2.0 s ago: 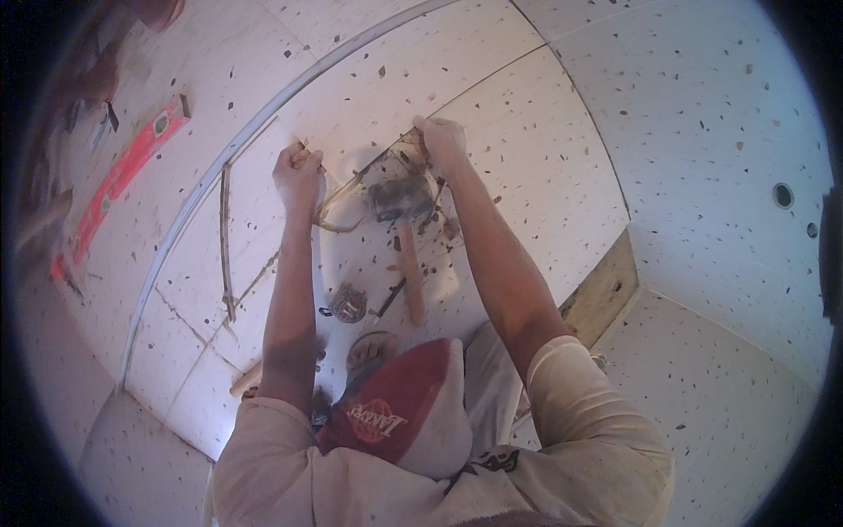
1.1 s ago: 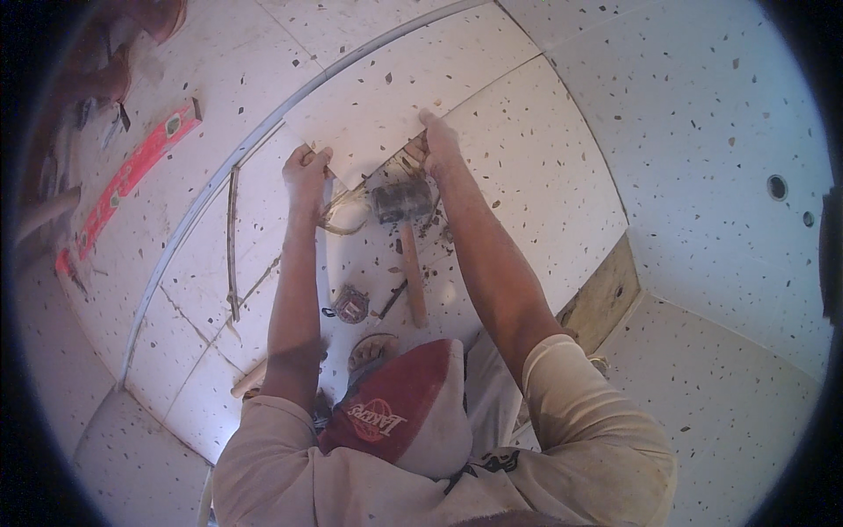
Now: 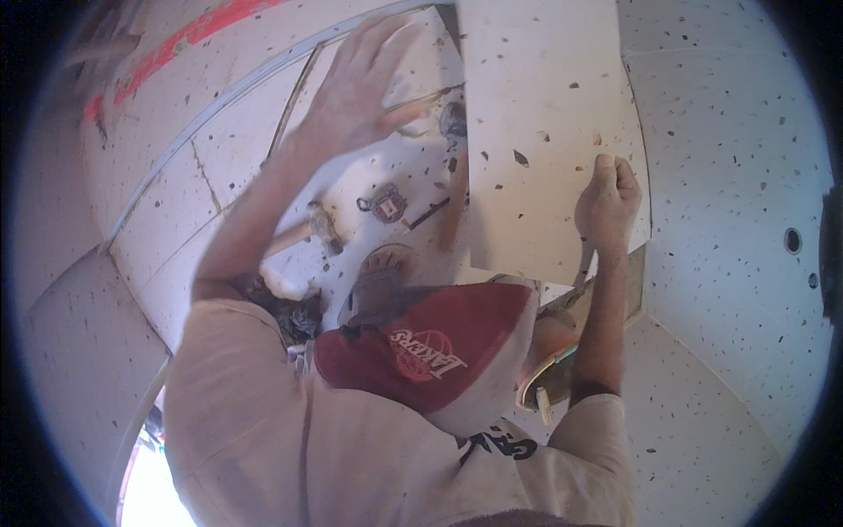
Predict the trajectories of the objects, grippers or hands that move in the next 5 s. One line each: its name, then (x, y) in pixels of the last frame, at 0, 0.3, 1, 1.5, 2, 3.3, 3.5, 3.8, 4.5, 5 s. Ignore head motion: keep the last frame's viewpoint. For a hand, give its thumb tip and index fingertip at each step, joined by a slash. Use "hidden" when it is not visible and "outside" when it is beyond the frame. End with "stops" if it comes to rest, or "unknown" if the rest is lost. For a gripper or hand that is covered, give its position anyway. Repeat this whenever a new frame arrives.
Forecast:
long white speckled tile: (544, 121) (409, 158) (318, 167) (325, 145) (333, 137) (332, 137) (332, 137) (329, 141) (320, 137) (320, 137)
rubber mallet with wooden handle: (457, 165) (457, 165) (457, 165) (457, 165) (481, 161) (572, 183) (569, 182) (564, 185) (574, 197) (574, 197)
black marker pen with white end: (427, 215) (427, 215) (427, 215) (427, 215) (476, 195) (560, 204) (557, 203) (550, 206) (475, 207) (478, 229)
red and grey tape measure: (387, 204) (387, 204) (387, 204) (387, 204) (387, 204) (387, 204) (387, 204) (387, 204) (407, 192) (415, 177)
left hand: (433, 94)/(414, 38) (396, 72)/outside (256, 124)/(227, 151) (257, 117)/(234, 146) (255, 118)/(239, 148) (264, 116)/(251, 136) (268, 124)/(251, 128) (283, 122)/(262, 115) (409, 212)/(409, 170) (427, 184)/(424, 164)
right hand: (603, 157)/(594, 174) (533, 148)/(534, 161) (451, 165)/(454, 158) (434, 228)/(431, 213) (472, 201)/(477, 200) (563, 199)/(564, 206) (560, 199)/(561, 207) (555, 199)/(557, 208) (470, 212)/(474, 208) (492, 172)/(485, 178)

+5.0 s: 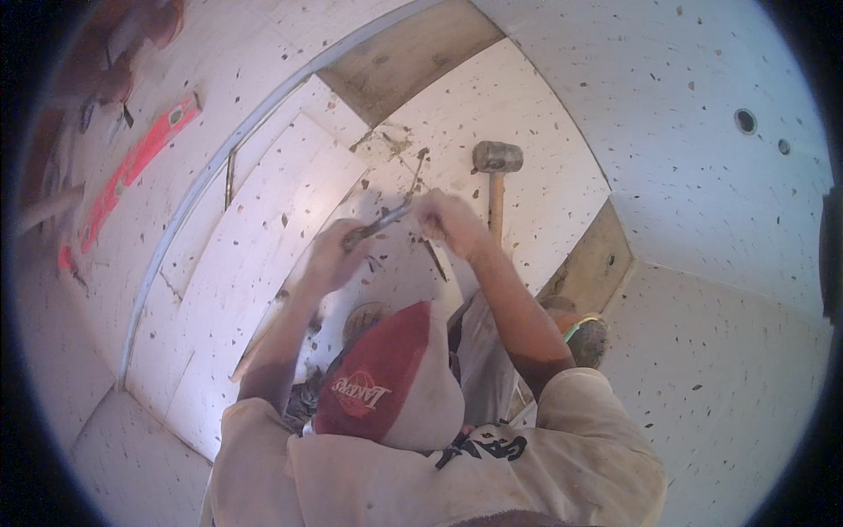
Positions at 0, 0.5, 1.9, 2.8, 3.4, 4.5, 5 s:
red and grey tape measure: (350, 241) (244, 221) (262, 214) (267, 215) (269, 221) (349, 253) (359, 237)
left hand: (367, 242)/(359, 225) (258, 210)/(254, 222) (273, 205)/(267, 217) (275, 204)/(271, 214) (277, 211)/(274, 220) (329, 225)/(343, 223) (321, 266)/(334, 264)
right hand: (419, 207)/(416, 214) (490, 99)/(479, 104) (432, 76)/(434, 83) (431, 78)/(434, 83) (435, 77)/(436, 87) (329, 234)/(331, 232) (348, 246)/(354, 235)

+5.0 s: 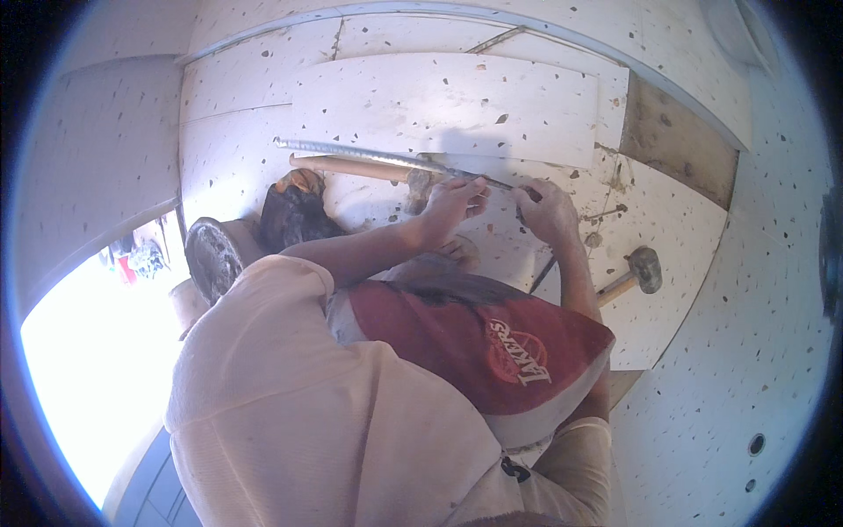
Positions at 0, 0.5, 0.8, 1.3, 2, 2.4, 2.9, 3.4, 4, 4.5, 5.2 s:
black marker pen with white end: (543, 273) (543, 273) (543, 273) (543, 273) (543, 273) (544, 261) (568, 189) (563, 184) (561, 184) (562, 185) (628, 171)
red and grey tape measure: (531, 198) (519, 171) (524, 163) (593, 168) (593, 176) stops
left hand: (481, 178)/(486, 188) (471, 163)/(475, 169) (466, 154)/(468, 159) (534, 142)/(529, 135) (570, 162)/(571, 151) stops
right hand: (516, 192)/(524, 190) (510, 168)/(519, 169) (514, 162)/(526, 161) (578, 166)/(596, 160) (570, 224)/(586, 235) (536, 264)/(541, 274) (550, 178)/(557, 178) (545, 175)/(553, 171) (543, 175)/(552, 171) (545, 176)/(551, 174) (596, 182)/(619, 166)

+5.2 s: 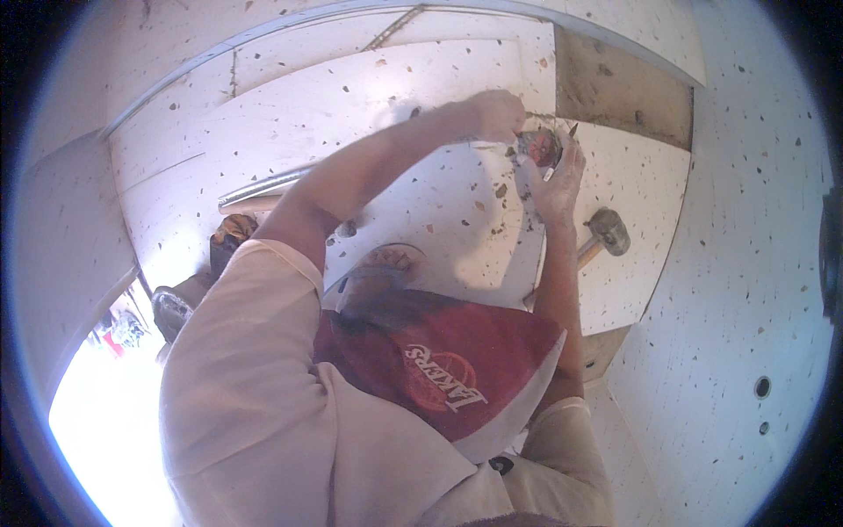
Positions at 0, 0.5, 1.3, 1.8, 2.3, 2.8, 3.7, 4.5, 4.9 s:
black marker pen with white end: (569, 137) (532, 90) (531, 58) (532, 58) (532, 52) (538, 47) (477, 73) (477, 74) (543, 76)
red and grey tape measure: (537, 148) (530, 85) (525, 56) (526, 56) (527, 47) (532, 46) (529, 56) stops
left hand: (509, 141)/(509, 130) (505, 75)/(504, 71) (502, 49)/(502, 45) (506, 48)/(506, 45) (500, 42)/(489, 40) (502, 37)/(494, 33) (497, 42)/(489, 39) stops
right hand: (536, 155)/(558, 133) (519, 99)/(548, 68) (520, 67)/(544, 40) (520, 68)/(545, 42) (515, 61)/(544, 37) (524, 47)/(553, 32) (463, 72)/(468, 59) (464, 72)/(467, 60) (523, 67)/(537, 50)

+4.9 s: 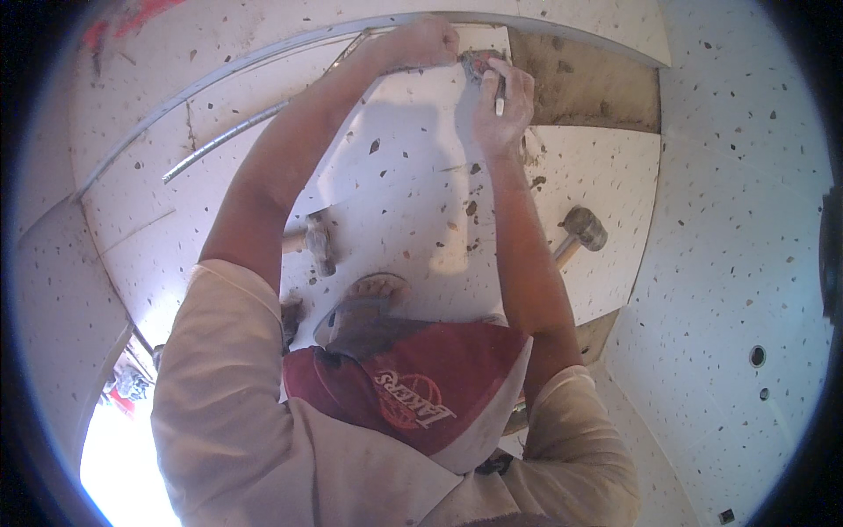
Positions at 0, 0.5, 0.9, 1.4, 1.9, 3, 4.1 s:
black marker pen with white end: (501, 92) (506, 107) (498, 249) (493, 276) (484, 260) (520, 309) (467, 291)
red and grey tape measure: (483, 66) (495, 101) (487, 243) (440, 303) hidden (449, 300) hidden
red spirit level: (148, 12) (148, 12) outside outside (387, 150) (485, 176) (426, 202)
left hand: (453, 58)/(443, 56) (441, 32)/(429, 13) outside (317, 12)/outside (412, 252)/(441, 235) (430, 276)/(439, 244) (397, 153)/(377, 102)
right hand: (479, 80)/(492, 60) (482, 116)/(509, 82) (473, 256)/(497, 229) (460, 277)/(494, 251) (407, 281)/(451, 252) (472, 312)/(506, 300) (426, 308)/(460, 289)

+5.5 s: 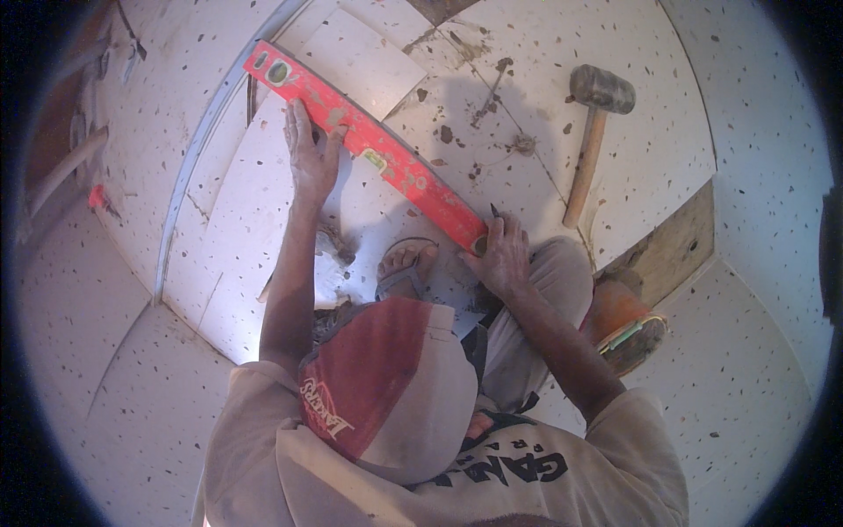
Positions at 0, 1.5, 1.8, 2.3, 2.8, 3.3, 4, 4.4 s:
black marker pen with white end: (498, 217) (370, 65) (350, 36) (331, 40) (342, 56) (396, 102) (402, 98) (363, 78)
right hand: (466, 255)/(488, 222) (371, 72)/(348, 66) (329, 50)/(334, 56) (307, 52)/(311, 50) (325, 65)/(325, 63) (382, 110)/(382, 111) (387, 111)/(397, 112) (363, 94)/(375, 95)

